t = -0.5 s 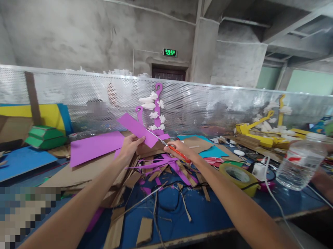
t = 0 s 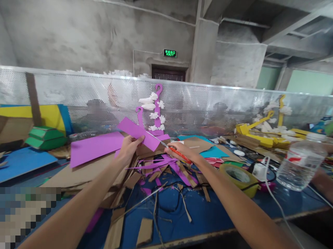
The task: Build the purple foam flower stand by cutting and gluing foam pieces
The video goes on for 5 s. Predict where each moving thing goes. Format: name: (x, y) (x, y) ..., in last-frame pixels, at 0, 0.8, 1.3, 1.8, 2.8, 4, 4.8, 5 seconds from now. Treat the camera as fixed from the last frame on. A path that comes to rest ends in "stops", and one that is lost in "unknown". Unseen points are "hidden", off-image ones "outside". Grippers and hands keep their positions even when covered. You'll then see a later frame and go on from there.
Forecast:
small purple foam rectangle: (140, 133) (141, 135) hidden hidden (148, 141) (149, 142) (152, 145) (152, 145)

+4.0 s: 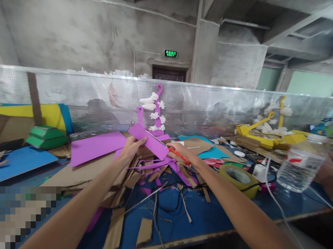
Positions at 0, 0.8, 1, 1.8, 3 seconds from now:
small purple foam rectangle: (149, 142) (152, 145) (152, 145) hidden (155, 151)

